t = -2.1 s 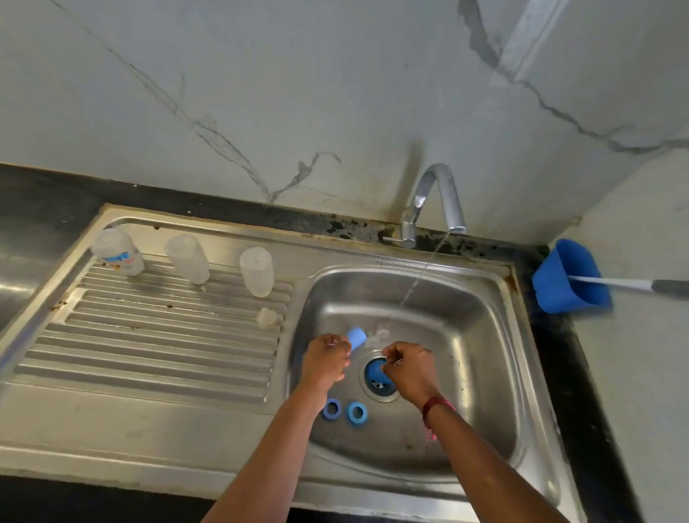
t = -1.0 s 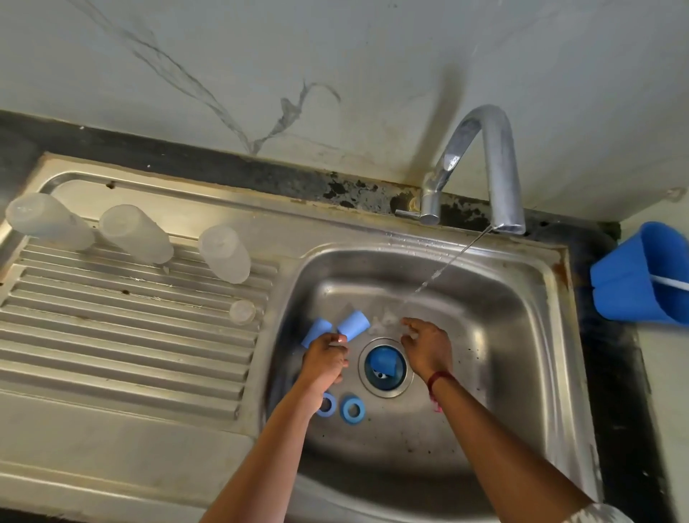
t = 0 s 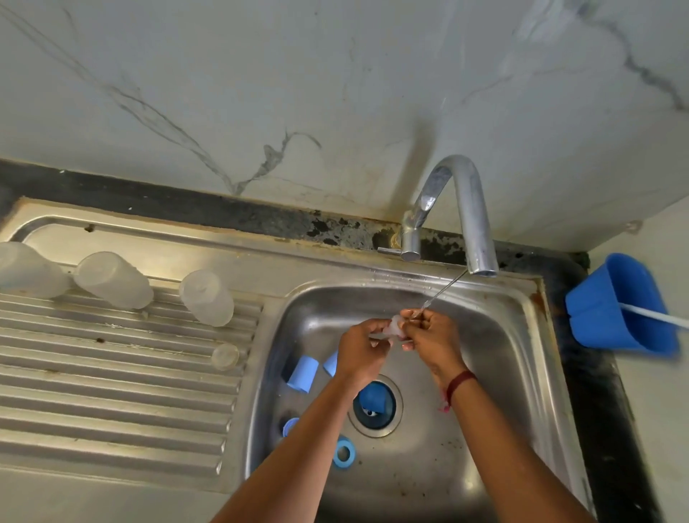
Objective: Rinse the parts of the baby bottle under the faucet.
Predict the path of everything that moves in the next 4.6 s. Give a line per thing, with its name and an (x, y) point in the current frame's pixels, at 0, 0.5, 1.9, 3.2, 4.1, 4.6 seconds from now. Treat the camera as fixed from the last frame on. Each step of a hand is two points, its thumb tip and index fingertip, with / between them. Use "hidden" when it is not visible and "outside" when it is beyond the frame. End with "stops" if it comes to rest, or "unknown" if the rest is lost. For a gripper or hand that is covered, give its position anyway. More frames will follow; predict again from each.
clear silicone bottle nipple: (395, 327) (406, 324) (402, 324) (409, 321) (401, 343) (403, 367)
left hand: (389, 340)/(393, 324) (396, 327)/(402, 327) (390, 339)/(381, 327) (369, 333)/(374, 314) (387, 363)/(397, 354) (372, 384)/(382, 372)
right hand: (398, 322)/(399, 314) (414, 335)/(400, 318) (397, 328)/(409, 306) (397, 332)/(405, 316) (406, 353)/(403, 333) (405, 370)/(406, 359)

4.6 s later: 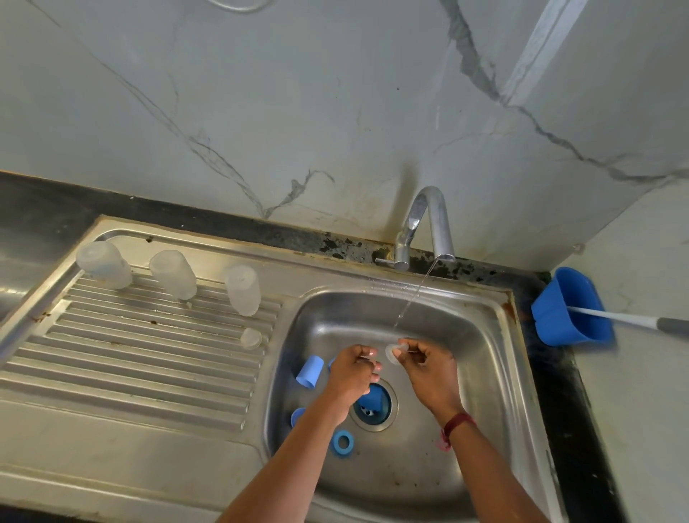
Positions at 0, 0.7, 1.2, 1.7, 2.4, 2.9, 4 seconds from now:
clear silicone bottle nipple: (395, 353) (375, 355) (268, 360) (196, 337) (177, 324) stops
left hand: (369, 364)/(378, 356) (349, 367)/(351, 361) (224, 365)/(219, 366) (134, 349)/(130, 340) (124, 342)/(116, 334) (159, 327)/(152, 319) (343, 372)/(351, 363)
right hand: (396, 352)/(397, 344) (378, 355)/(382, 346) (271, 364)/(270, 350) (195, 332)/(192, 320) (175, 316)/(173, 310) (188, 323)/(183, 303) (393, 393)/(382, 388)

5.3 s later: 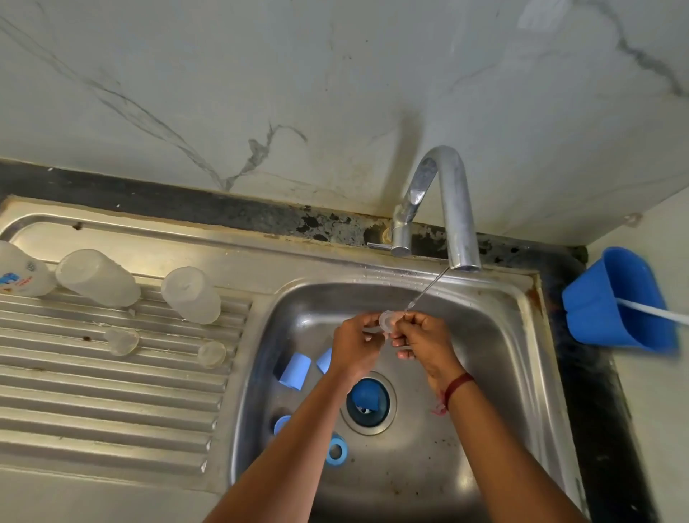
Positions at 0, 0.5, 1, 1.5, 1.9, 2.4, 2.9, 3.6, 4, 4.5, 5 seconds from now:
clear silicone bottle nipple: (389, 321) (404, 312) (390, 318) (399, 323) (388, 320) (396, 317) (395, 310) (399, 357) (393, 385) (322, 396) (69, 387)
left hand: (382, 337)/(390, 318) (374, 332)/(373, 313) (380, 319)/(388, 316) (396, 321)/(399, 317) (379, 301)/(386, 313) (383, 315)/(388, 321) (367, 316)/(369, 323) (353, 359)/(357, 346) (337, 395)/(344, 384) (269, 403)/(271, 409) (6, 395)/(13, 397)
right hand: (394, 323)/(390, 318) (390, 322)/(397, 307) (385, 320)/(382, 315) (409, 313)/(402, 322) (383, 321)/(387, 302) (391, 318)/(399, 312) (392, 312)/(392, 303) (392, 358)/(398, 352) (392, 385)/(402, 380) (316, 411)/(330, 383) (56, 402)/(60, 365)

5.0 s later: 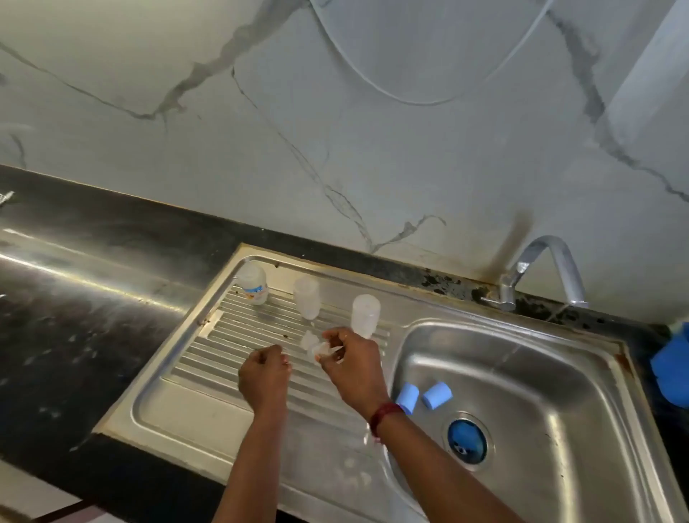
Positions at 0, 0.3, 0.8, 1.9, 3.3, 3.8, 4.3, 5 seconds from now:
clear silicone bottle nipple: (320, 350) (273, 332) (257, 321) (263, 323) stops
sky-blue bottle collar ring: (442, 476) (442, 476) (442, 476) (442, 476) (476, 396) (507, 360) (501, 356) (513, 349)
left hand: (282, 351)/(289, 351) (235, 336)/(245, 334) (222, 327)/(229, 324) (420, 377)/(425, 367) (461, 389)/(469, 386) (514, 376)/(515, 351) (499, 331)/(507, 359) (525, 355)/(513, 349)
right hand: (319, 355)/(321, 335) (269, 333)/(269, 317) (259, 319)/(254, 308) (431, 386)/(428, 376) (475, 408)/(477, 388) (512, 347)/(503, 365) (503, 360)/(502, 347) (523, 338)/(511, 346)

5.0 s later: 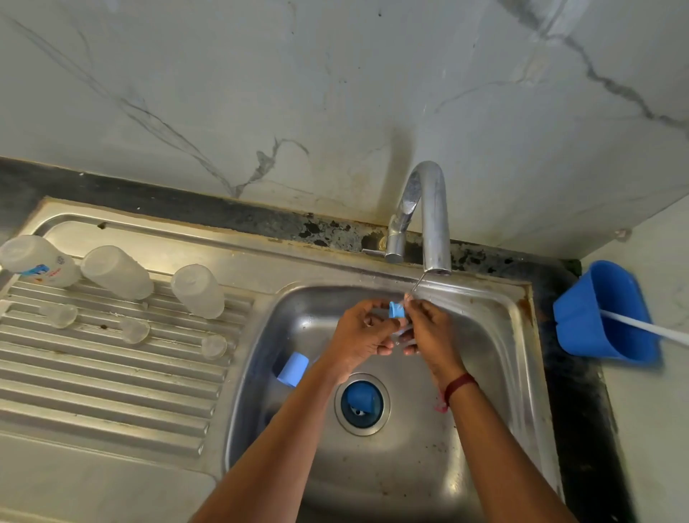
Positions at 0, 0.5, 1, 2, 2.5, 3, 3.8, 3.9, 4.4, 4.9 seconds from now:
sky-blue bottle collar ring: (396, 311) (398, 313) (399, 320) (392, 320) (401, 298) (395, 318) (390, 337) (388, 344) (388, 384) (383, 394)
left hand: (403, 320)/(395, 311) (368, 295)/(381, 322) (390, 325)/(394, 322) (348, 319)/(347, 327) (341, 317)/(339, 325) (355, 319)/(354, 322) (347, 343)/(352, 340) (347, 348)/(352, 345) (330, 409)/(333, 408) (306, 407)/(313, 411)
right hand: (407, 298)/(395, 306) (404, 310)/(390, 306) (387, 337)/(388, 311) (392, 307)/(370, 322) (410, 296)/(402, 281) (413, 308)/(396, 299) (388, 331)/(389, 326) (386, 337)/(387, 337) (381, 401)/(389, 379) (378, 413)/(383, 388)

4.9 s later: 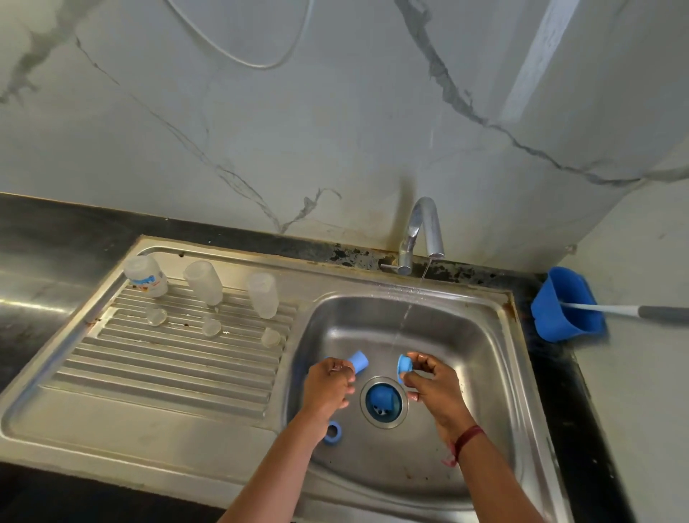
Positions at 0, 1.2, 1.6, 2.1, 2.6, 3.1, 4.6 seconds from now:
sky-blue bottle collar ring: (404, 368) (233, 342) (243, 335) stops
periwinkle bottle collar ring: (333, 432) (333, 432) (333, 432) (333, 432) (332, 432) (353, 398) (408, 320)
left hand: (348, 373)/(353, 374) (171, 337)/(185, 340) (182, 334)/(196, 336) (326, 350)/(337, 362) (333, 354)/(339, 364) (332, 355)/(337, 359) (405, 311)/(400, 310)
right hand: (401, 378)/(404, 360) (246, 346)/(232, 346) (261, 344)/(249, 331) (350, 396)/(346, 381) (327, 429)/(339, 412) (351, 406)/(354, 391) (409, 308)/(406, 319)

